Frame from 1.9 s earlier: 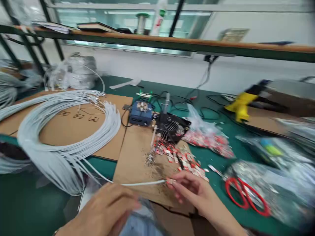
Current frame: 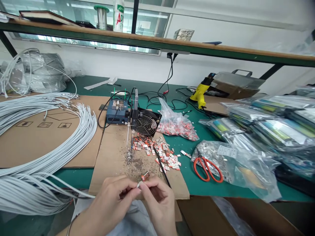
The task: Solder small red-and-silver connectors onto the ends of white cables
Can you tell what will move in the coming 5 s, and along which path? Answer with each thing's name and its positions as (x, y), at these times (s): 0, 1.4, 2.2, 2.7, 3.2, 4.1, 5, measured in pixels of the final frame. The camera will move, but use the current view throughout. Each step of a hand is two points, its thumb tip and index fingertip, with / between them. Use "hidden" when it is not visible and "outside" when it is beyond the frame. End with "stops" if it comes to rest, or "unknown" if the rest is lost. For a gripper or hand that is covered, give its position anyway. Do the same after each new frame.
white cable: (86, 195) (104, 176) (102, 174) (103, 172) (103, 174) stops
red-and-silver connector: (145, 176) (134, 152) stops
left hand: (138, 188)/(139, 197) (131, 155)/(127, 157) (132, 153)/(128, 157) (132, 154)/(128, 156) (132, 156)/(128, 158) stops
right hand: (141, 182)/(143, 192) (134, 151)/(135, 153) stops

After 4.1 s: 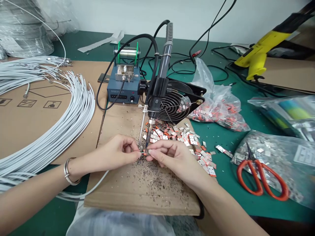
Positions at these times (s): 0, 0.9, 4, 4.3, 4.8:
white cable: (96, 186) (96, 185) (95, 193) stops
red-and-silver connector: (146, 152) (147, 154) (144, 159) (148, 154) (146, 154)
left hand: (141, 154)/(137, 158) (144, 155)/(138, 160) (137, 161)/(138, 166) (137, 157)/(138, 162) (136, 156)/(135, 161)
right hand: (147, 151)/(147, 150) (148, 152)/(146, 152) (143, 162)/(141, 161) (146, 156)/(146, 153) (145, 156)/(144, 152)

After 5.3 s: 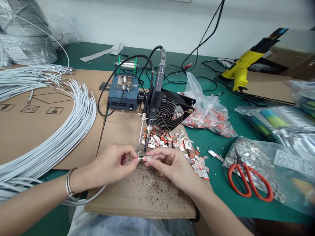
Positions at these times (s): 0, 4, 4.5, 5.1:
white cable: hidden hidden (53, 159) (135, 208)

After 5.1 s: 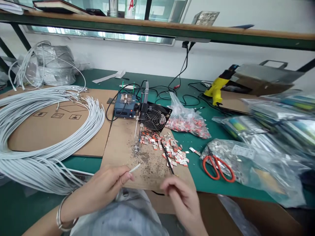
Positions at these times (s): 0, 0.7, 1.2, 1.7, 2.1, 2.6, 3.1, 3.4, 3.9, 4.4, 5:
white cable: (133, 170) (132, 180) (120, 172) (127, 174) (126, 176) (131, 176) (131, 177) (130, 171) (124, 180) (114, 172) (105, 164)
left hand: (128, 176)/(132, 182) (133, 181)/(129, 185) (120, 177)/(121, 180) (127, 176)/(125, 182) (128, 176)/(125, 181) (126, 175)/(125, 182) (129, 177)/(126, 186) (129, 173)/(125, 183) (123, 177)/(124, 188) unknown
right hand: (167, 184)/(163, 193) (135, 176)/(140, 180) (132, 161)/(131, 165) (131, 172)/(126, 175) (131, 172)/(128, 176) (134, 175)/(135, 177) (135, 175)/(138, 180) (136, 169)/(135, 176) (180, 172)/(179, 171) (176, 146)/(175, 146) (168, 147)/(165, 147)

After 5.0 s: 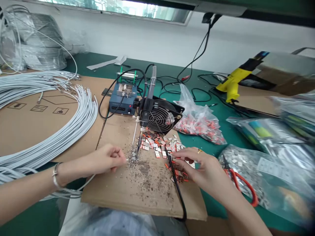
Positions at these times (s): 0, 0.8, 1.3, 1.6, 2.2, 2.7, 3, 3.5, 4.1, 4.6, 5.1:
white cable: (88, 182) (85, 173) (81, 175) (81, 175) (79, 184) (79, 184) (79, 185) (80, 183) (85, 173) (83, 174) (79, 184)
red-and-silver connector: (173, 158) (139, 155) stops
left hand: (130, 161)/(123, 164) (135, 152)/(133, 157) (134, 152)/(134, 160) stops
right hand: (174, 157)/(169, 156) (139, 155)/(139, 154) stops

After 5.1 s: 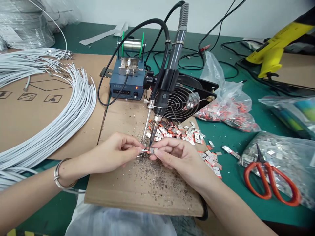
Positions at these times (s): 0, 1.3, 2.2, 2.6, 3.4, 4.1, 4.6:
white cable: (78, 191) (78, 191) (144, 160) (145, 162) (127, 154) stops
red-and-silver connector: (152, 151) (152, 152) (151, 161) (150, 164) (150, 152) stops
left hand: (146, 149)/(145, 156) (145, 149)/(146, 156) (144, 159)/(142, 167) (148, 161)/(144, 169) (140, 152)/(139, 157) (141, 154)/(141, 160) (141, 153)/(141, 160)
right hand: (153, 151)/(151, 149) (152, 153)/(152, 150) (157, 160)/(149, 158) (154, 163)/(149, 166) (150, 156)/(148, 150) stops

